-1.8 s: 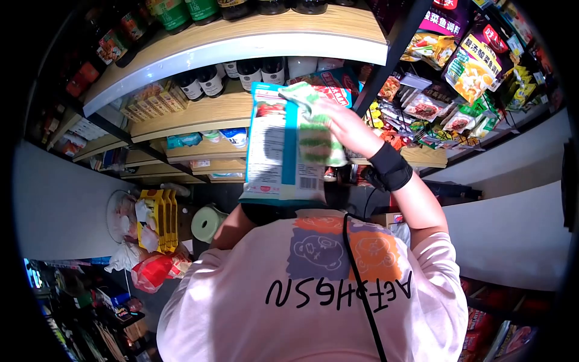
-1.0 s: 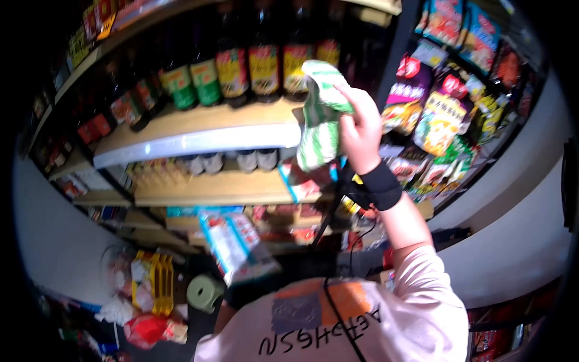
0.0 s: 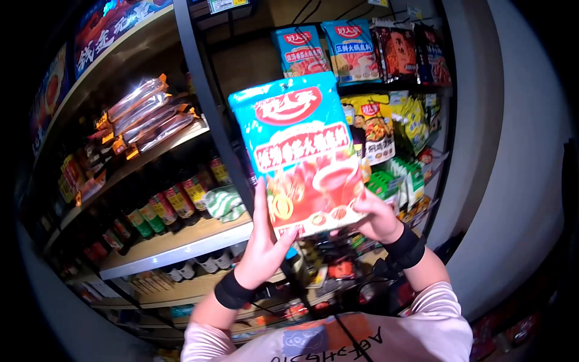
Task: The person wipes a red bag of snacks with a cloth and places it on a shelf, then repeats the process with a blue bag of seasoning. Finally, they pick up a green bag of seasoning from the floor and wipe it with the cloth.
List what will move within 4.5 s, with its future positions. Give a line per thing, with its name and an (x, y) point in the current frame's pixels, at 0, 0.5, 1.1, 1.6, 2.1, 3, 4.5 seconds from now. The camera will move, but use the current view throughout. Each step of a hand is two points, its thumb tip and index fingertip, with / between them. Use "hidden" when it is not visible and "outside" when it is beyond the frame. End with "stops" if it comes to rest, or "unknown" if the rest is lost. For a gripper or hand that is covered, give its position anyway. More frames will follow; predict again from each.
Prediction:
blue and red seasoning bag: (300, 156) (361, 47) (350, 40) (348, 44) (346, 39) (340, 45) (321, 47)
left hand: (295, 228)/(261, 181) (362, 69)/(339, 45) (346, 58)/(326, 36) (346, 62)/(325, 39) (347, 57)/(323, 35) (337, 67)/(319, 44) (321, 68)/(303, 44)
right hand: (356, 204)/(333, 178) (400, 64)/(385, 55) (383, 55)/(370, 46) (380, 57)/(367, 48) (380, 54)/(366, 47) (376, 63)/(362, 58) (314, 32)/(312, 20)

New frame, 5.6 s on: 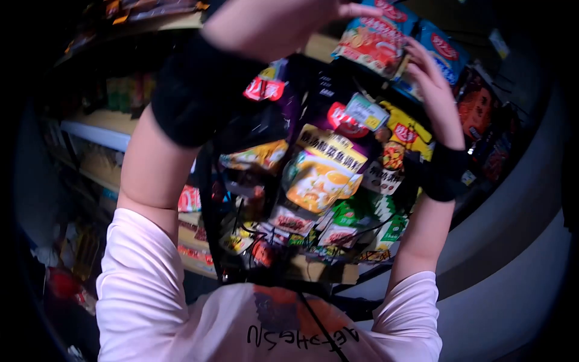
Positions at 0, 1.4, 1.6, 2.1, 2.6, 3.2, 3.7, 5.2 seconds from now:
blue and red seasoning bag: (189, 199) (166, 202) (163, 206) (188, 197) (177, 220) (112, 215) (101, 211) (113, 200)
green and white striped cloth: hidden (189, 120) (189, 120) (189, 120) (189, 120) (189, 120) (186, 122) (140, 213)
left hand: outside (161, 236)/(160, 232) (155, 237)/(156, 236) (114, 253)/(117, 251) (136, 249)/(143, 244) (107, 229)/(116, 226) (92, 222)/(101, 220) (108, 217)/(113, 212)
right hand: (413, 65)/(410, 41) (175, 214)/(170, 211) (170, 211)/(167, 206) (186, 201)/(187, 200) (180, 234)/(183, 228) (152, 164)/(152, 151) (166, 125)/(172, 115) (128, 201)/(132, 197)

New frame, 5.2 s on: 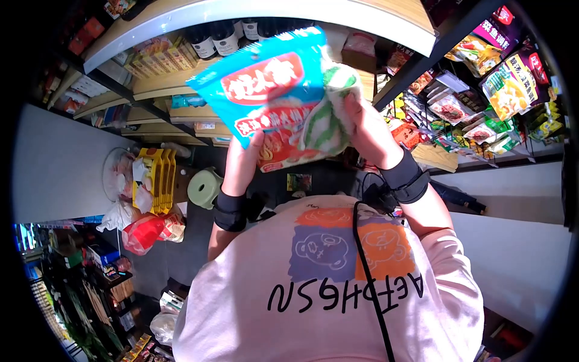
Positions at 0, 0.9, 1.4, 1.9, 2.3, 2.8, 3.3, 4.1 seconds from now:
blue and red seasoning bag: (270, 101) (195, 147) (243, 137) (204, 144) (243, 127) (465, 79) hidden hidden
green and white striped cloth: (331, 110) (293, 166) (285, 102) (336, 106) (351, 75) stops
left hand: (262, 133)/(265, 120) (206, 118)/(222, 96) (267, 151)/(288, 154) (219, 121)/(235, 117) (221, 109)/(234, 98) (487, 128)/(474, 58) unknown
right hand: (342, 98)/(327, 89) (307, 154)/(281, 134) (294, 139)/(275, 119) (357, 91)/(351, 85) (351, 122)/(344, 106) (494, 166)/(486, 134) unknown

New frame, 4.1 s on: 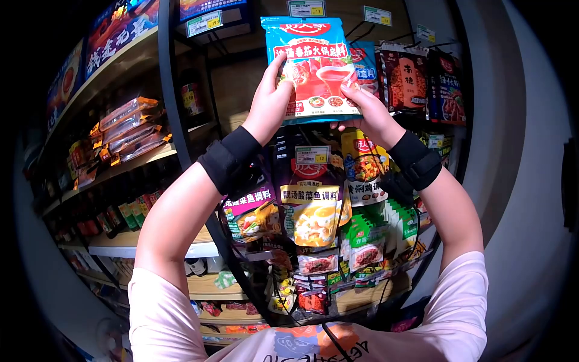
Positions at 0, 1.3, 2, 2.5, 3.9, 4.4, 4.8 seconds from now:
blue and red seasoning bag: (309, 70) (301, 76) (280, 139) hidden hidden hidden hidden
small green spice packet: outside outside outside outside outside outside (227, 361)
left hand: (290, 81)/(286, 55) (289, 85)/(282, 71) (138, 223)/(133, 184) (193, 354)/(197, 351) outside outside outside
right hand: (346, 86)/(332, 91) (318, 90)/(325, 98) (347, 190)/(353, 156) (243, 323)/(238, 322) outside outside (232, 358)/(231, 359)

